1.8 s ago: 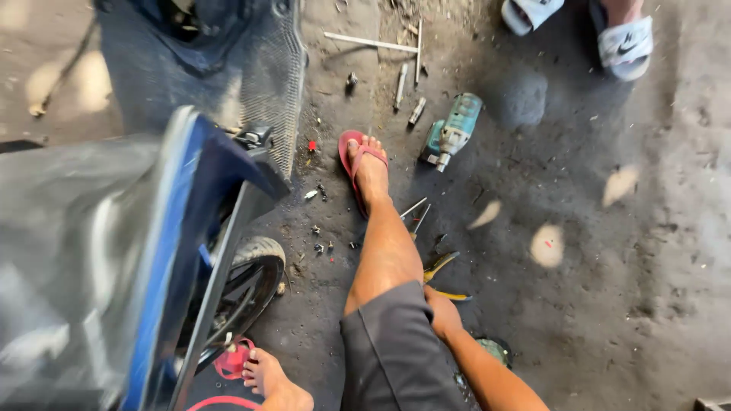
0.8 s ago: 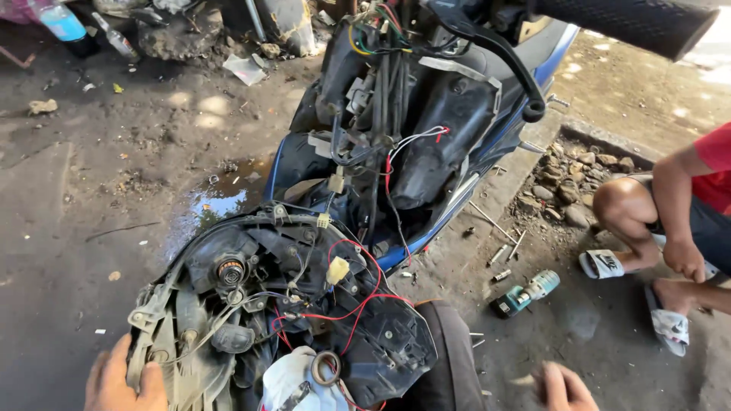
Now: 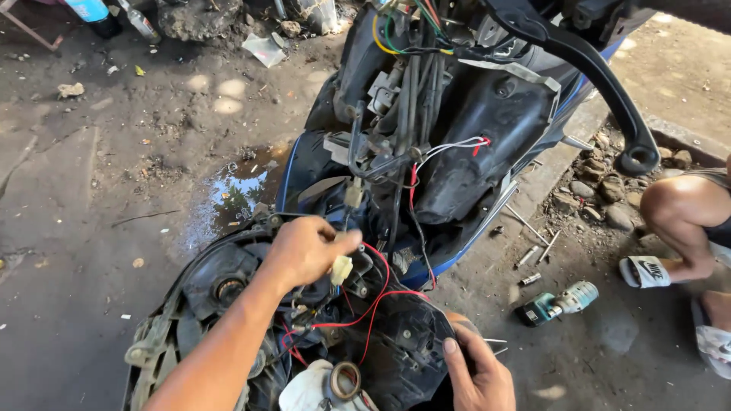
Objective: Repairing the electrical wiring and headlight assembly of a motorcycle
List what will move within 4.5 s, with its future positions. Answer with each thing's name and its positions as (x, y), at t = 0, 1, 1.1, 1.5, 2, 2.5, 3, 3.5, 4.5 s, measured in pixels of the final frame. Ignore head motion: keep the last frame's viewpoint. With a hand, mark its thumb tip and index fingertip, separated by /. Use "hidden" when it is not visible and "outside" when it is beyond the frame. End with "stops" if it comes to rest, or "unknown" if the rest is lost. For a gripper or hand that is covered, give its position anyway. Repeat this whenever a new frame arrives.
cream headlight wire plug: (340, 269) (337, 270) (335, 272) (336, 270) (343, 259) (335, 259) (332, 261) (334, 257) (348, 245)
left hand: (362, 237)/(338, 250) (343, 250)/(344, 250) (344, 252)/(346, 248) (333, 249)/(344, 240) (353, 264)/(347, 243) (346, 265)/(339, 243) (346, 269)/(333, 246) (343, 263)/(329, 246) (350, 254)/(339, 252)
right hand: (448, 343)/(445, 329) (459, 282)/(455, 271) (401, 252)/(387, 219) (368, 240)/(360, 232) (371, 243)/(361, 231) (371, 244)/(357, 233) (367, 247)/(354, 235) (369, 245)/(358, 232) (359, 249)/(356, 237)

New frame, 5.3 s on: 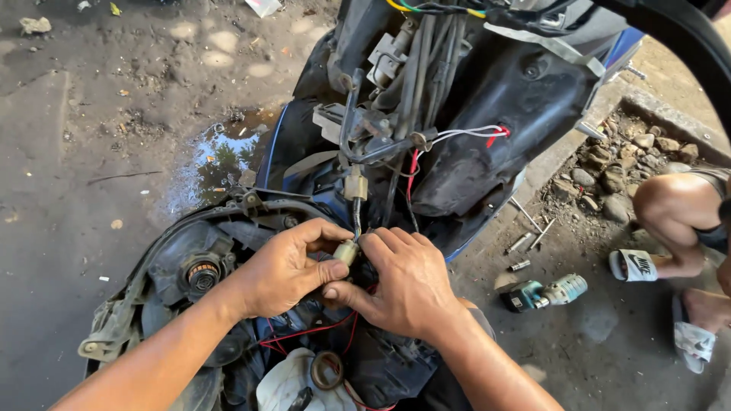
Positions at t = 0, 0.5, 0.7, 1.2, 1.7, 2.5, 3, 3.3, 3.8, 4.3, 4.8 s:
cream headlight wire plug: (344, 255) (339, 249) (345, 250) (339, 253) (339, 253) (332, 247) (321, 245) (318, 247) (311, 247) (316, 247) (321, 247)
small cream wiring harness connector: (351, 247) (345, 246) (350, 246) (346, 243) (346, 243) (342, 243) (333, 241) (332, 240) (322, 242) (330, 244) (339, 247)
left hand: (345, 266)/(355, 245) (340, 254)/(348, 236) (347, 249)/(352, 235) (304, 260)/(312, 256) (276, 361)/(278, 343) (342, 258)/(345, 247) (345, 271)/(330, 232) (337, 259)/(326, 242) (330, 257)/(323, 241) (335, 243)/(339, 243) (333, 256)/(331, 244)
right hand: (324, 291)/(370, 265) (326, 272)/(353, 255) (330, 266)/(355, 256) (396, 309)/(399, 291) outside (358, 254)/(340, 230) (340, 244)/(347, 237) (334, 237)/(343, 238) (358, 239)/(325, 215) (486, 388)/(479, 372) (361, 263)/(341, 228)

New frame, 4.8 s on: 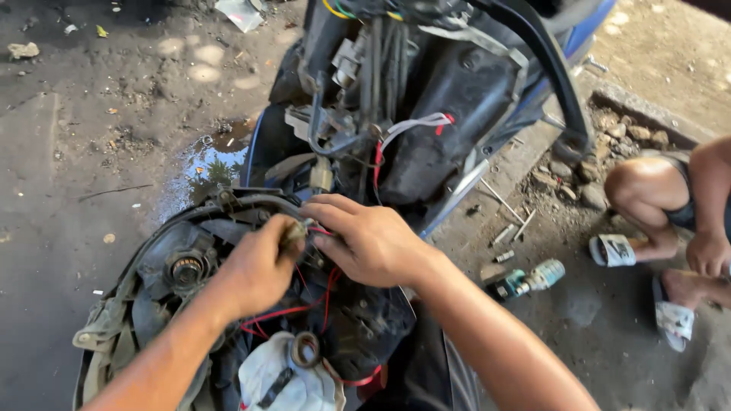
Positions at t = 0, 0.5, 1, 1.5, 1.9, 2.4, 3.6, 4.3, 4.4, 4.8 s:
black motorcycle headlight assembly: (246, 314) (246, 314) (246, 314) (246, 314) (246, 314) (246, 314) (246, 314) (246, 314) (246, 314) (262, 332)
cream headlight wire plug: (291, 235) (276, 233) (278, 218) (276, 213) (267, 209) (265, 209) (186, 317) (149, 323) (159, 286) (159, 286)
small cream wiring harness connector: (302, 229) (310, 241) (311, 236) stops
left hand: (302, 242)/(301, 233) (307, 250)/(283, 252) (300, 240)/(282, 243) (300, 239)/(288, 239) (302, 235)/(286, 242) (301, 238)/(283, 240) (241, 334)/(249, 308) (224, 331)/(241, 296) (210, 334)/(191, 265) outside
right hand: (318, 241)/(301, 211) (300, 237)/(288, 215) (297, 230)/(299, 213) (298, 225)/(305, 211) (302, 231)/(306, 214) (301, 230)/(307, 213) (374, 295)/(373, 280) (364, 319)/(365, 301) (387, 299)/(396, 274) (400, 299)/(391, 288)

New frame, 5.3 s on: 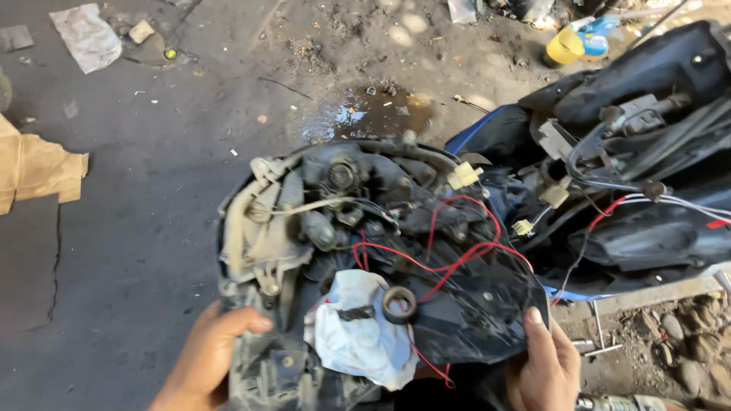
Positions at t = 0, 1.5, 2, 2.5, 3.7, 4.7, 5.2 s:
black motorcycle headlight assembly: (371, 274) (236, 247) (230, 246) (257, 225) stops
blue-handled scissors: hidden hidden hidden hidden (451, 389) outside outside
left hand: (268, 322)/(276, 303) (243, 290)/(230, 291) (232, 294)/(213, 293) (282, 266)/(280, 266) (415, 274)/(418, 271) (420, 310)/(428, 305) unknown

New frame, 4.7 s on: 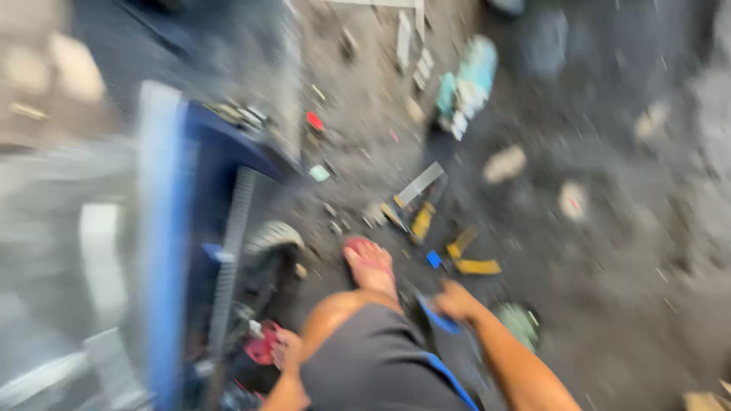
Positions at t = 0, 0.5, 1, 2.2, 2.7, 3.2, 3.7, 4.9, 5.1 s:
blue-handled scissors: (440, 311) (550, 304) outside outside outside outside outside outside outside
right hand: (434, 306)/(440, 299) (525, 314)/(528, 292) outside outside outside outside outside outside outside

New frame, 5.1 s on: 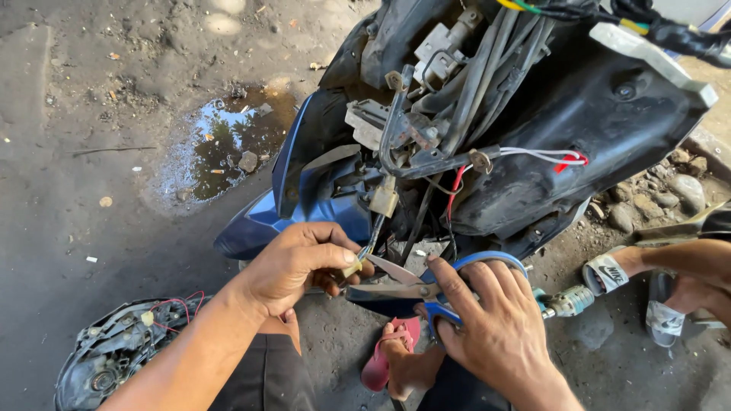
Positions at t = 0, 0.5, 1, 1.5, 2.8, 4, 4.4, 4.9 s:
blue-handled scissors: (432, 291) (461, 267) (417, 297) (426, 290) (397, 338) (381, 313) (425, 300) (408, 219)
small cream wiring harness connector: (351, 267) (340, 257) (348, 263) (343, 265) hidden hidden hidden hidden
left hand: (351, 254)/(347, 262) (348, 249)/(341, 244) (352, 252)/(358, 247) (351, 253)/(354, 252) (381, 277)/(372, 281) (380, 283)/(365, 281) (356, 265)/(364, 249) (366, 245)/(368, 242)
right hand: (444, 316)/(432, 259) (467, 309)/(471, 244) (409, 330)/(415, 280) (433, 325)/(429, 265) (404, 365)/(372, 338) (375, 306)/(369, 331) (408, 321)/(408, 302) (375, 238)/(395, 217)

